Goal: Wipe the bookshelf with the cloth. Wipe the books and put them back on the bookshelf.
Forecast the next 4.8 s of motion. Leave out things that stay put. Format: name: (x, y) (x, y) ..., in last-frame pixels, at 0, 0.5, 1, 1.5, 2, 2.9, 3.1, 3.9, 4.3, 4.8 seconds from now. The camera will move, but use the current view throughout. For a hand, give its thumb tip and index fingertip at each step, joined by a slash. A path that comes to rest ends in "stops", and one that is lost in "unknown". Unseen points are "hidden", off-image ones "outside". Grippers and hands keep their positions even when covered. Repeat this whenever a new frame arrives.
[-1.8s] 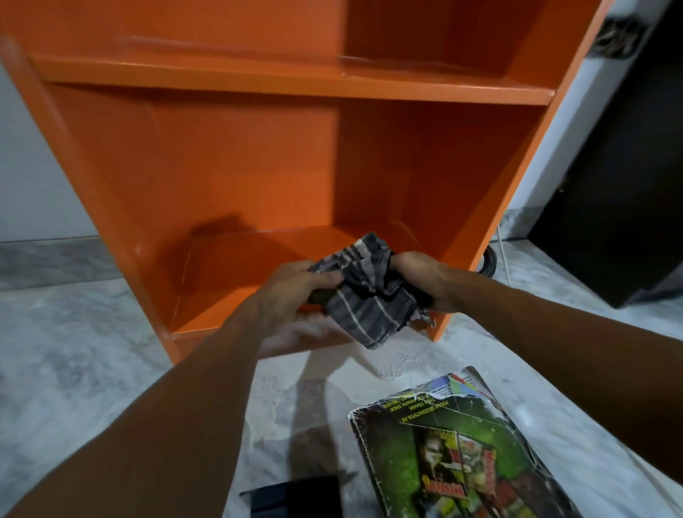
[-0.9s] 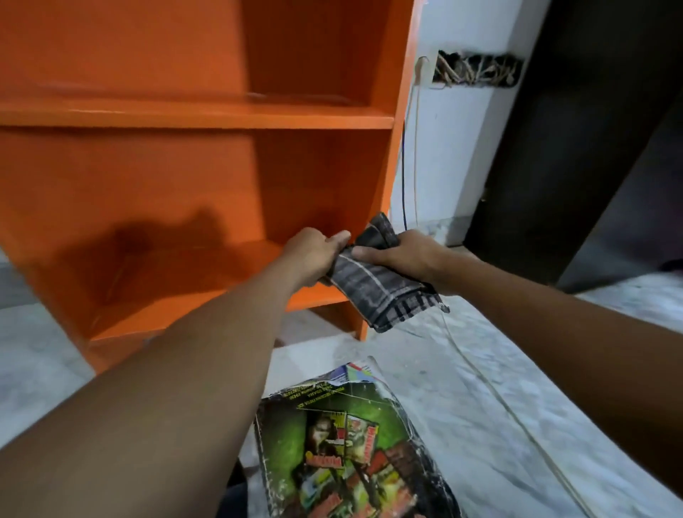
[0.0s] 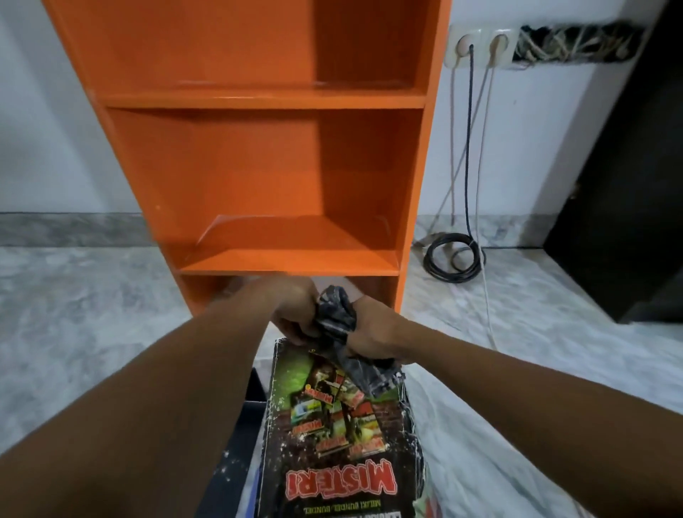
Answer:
dark grey plaid cloth: (348, 340) (333, 314) (331, 384) (347, 324) (315, 438) (292, 359) (303, 430) (307, 333) (313, 233) (296, 254)
Misteri magazine: (339, 438) (339, 438) (331, 384) (333, 364) (309, 309) (313, 312) (295, 313) (273, 315) (284, 308) (298, 311)
left hand: (311, 335)/(317, 330) (292, 327)/(291, 316) (320, 333)/(303, 334) (309, 283)/(317, 297) (273, 198)/(287, 217) (282, 196)/(309, 209) (265, 194)/(291, 205) (254, 192)/(280, 202) (257, 188)/(275, 212) (275, 183)/(288, 212)
right hand: (347, 337)/(346, 337) (346, 332)/(340, 318) (346, 373)/(320, 338) (342, 330)/(332, 297) (311, 407)/(295, 402) (309, 362)/(273, 333) (305, 399)/(288, 386) (314, 362)/(286, 321) (319, 260)/(299, 218) (304, 285)/(276, 252)

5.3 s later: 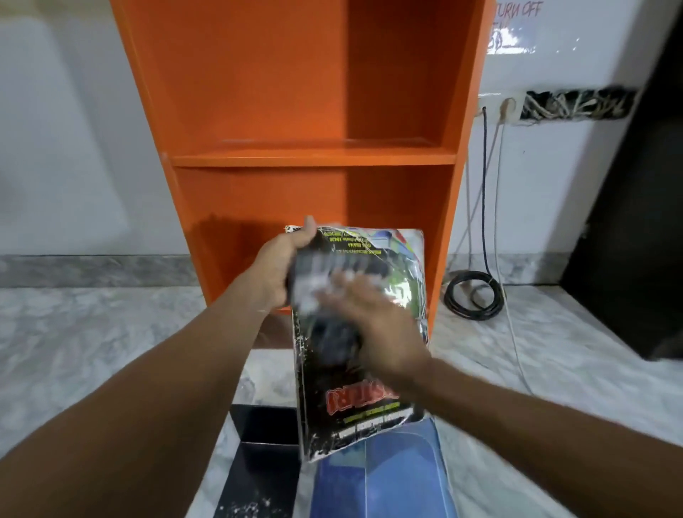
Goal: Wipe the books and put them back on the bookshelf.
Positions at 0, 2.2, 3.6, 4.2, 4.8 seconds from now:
dark grey plaid cloth: (327, 301) (475, 238) (408, 203) (342, 358) (376, 491)
Misteri magazine: (361, 340) (358, 261) (363, 308) (374, 294) (356, 285)
left hand: (319, 223)/(335, 249) (322, 212)/(346, 255) (325, 205)/(348, 231) (331, 198)/(361, 226) (316, 198)/(343, 225)
right hand: (345, 317)/(319, 288) (419, 270)/(392, 259) (414, 241)/(409, 171) (356, 379)/(327, 356) (378, 472)/(347, 453)

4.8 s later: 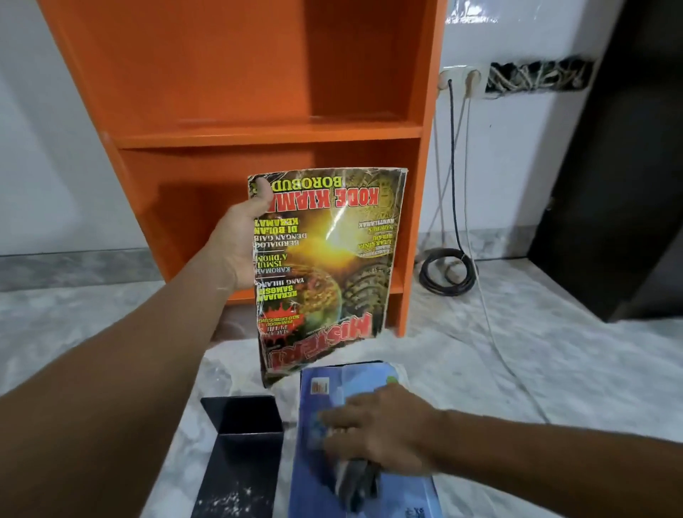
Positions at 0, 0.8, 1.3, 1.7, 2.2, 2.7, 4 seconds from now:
dark grey plaid cloth: (352, 470) (367, 206) (358, 474) (348, 478) stops
Misteri magazine: (323, 267) (323, 280) (300, 266) (289, 227) (293, 244) (177, 118) (132, 15)
left hand: (275, 177)/(307, 205) (269, 164)/(299, 193) (233, 159)/(268, 186) (193, 155)/(238, 164) (274, 256)/(261, 232) (158, 137)/(155, 140) (105, 83)/(108, 81)
right hand: (356, 451)/(324, 435) (370, 253)/(362, 186) (364, 462)/(358, 438) (354, 276)/(342, 288) (283, 172)/(274, 158) (262, 200)/(281, 193) (206, 80)/(215, 85)

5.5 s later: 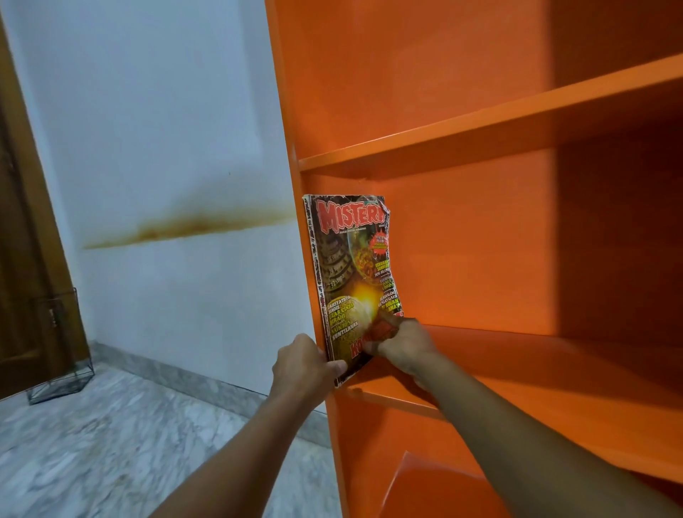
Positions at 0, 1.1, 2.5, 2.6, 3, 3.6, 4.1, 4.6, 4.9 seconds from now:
Misteri magazine: (354, 283) (353, 419) stops
left hand: (348, 359)/(326, 360) outside outside outside outside outside outside outside outside
right hand: (363, 349)/(372, 329) outside outside outside unknown

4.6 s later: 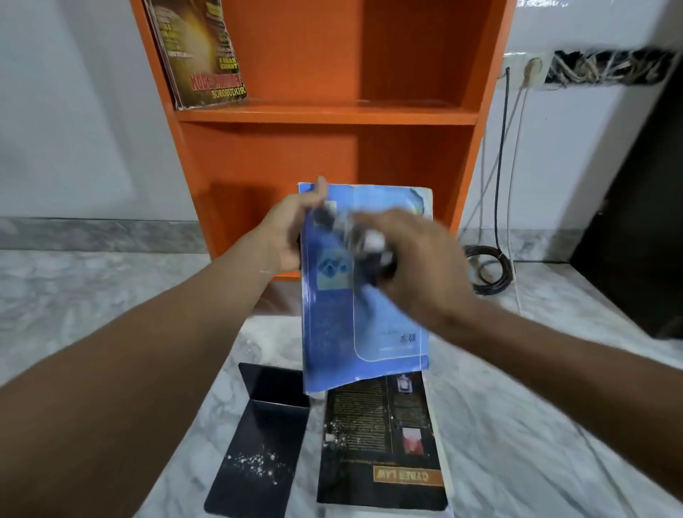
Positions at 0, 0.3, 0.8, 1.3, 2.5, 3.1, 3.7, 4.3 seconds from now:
dark grey plaid cloth: (361, 244) (359, 375) (386, 299) (404, 271) (354, 331) (388, 244) (474, 243) (412, 367)
blue Chinese math textbook: (365, 288) (374, 272) (380, 270) (380, 286) (373, 234) (369, 185) (393, 258) (368, 261)
left hand: (331, 180)/(349, 209) (333, 168)/(359, 190) (332, 171)/(362, 188) (340, 168)/(370, 184) (316, 142)/(346, 156) (357, 141)/(365, 157) (346, 201)/(359, 217) (344, 203)/(346, 207)
right hand: (368, 255)/(345, 216) (341, 413)/(314, 403) (384, 347)/(346, 313) (410, 310)/(378, 264) (364, 384)/(327, 364) (389, 275)/(377, 222) (426, 261)/(423, 253) (418, 381)/(393, 361)

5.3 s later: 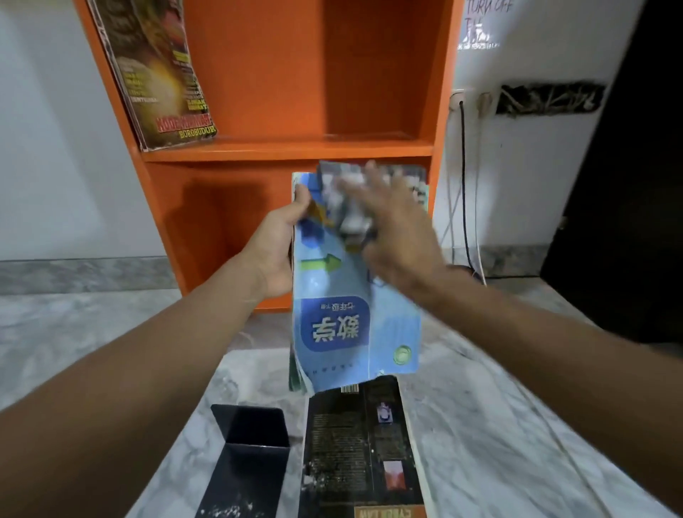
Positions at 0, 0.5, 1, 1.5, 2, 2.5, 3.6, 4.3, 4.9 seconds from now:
dark grey plaid cloth: (357, 201) (361, 163) (331, 375) (319, 437) (340, 468) (358, 476) (355, 467) hidden hidden
blue Chinese math textbook: (355, 283) (342, 287) (331, 250) (324, 243) (298, 239) (302, 257) (305, 206) (207, 109) (174, 59)
left hand: (305, 184)/(338, 210) (299, 192)/(343, 216) (263, 168)/(312, 194) (257, 164)/(277, 193) (219, 166)/(246, 203) (201, 203)/(238, 220) (271, 274)/(262, 258) (194, 190)/(193, 180) (144, 140)/(144, 137)
right hand: (369, 235)/(344, 166) (385, 215)/(366, 137) (350, 394)/(322, 357) (352, 429)/(323, 411) (349, 460)/(328, 448) (353, 449)/(358, 395) (321, 165)/(320, 152) (270, 168)/(279, 162) (234, 110)/(250, 111)

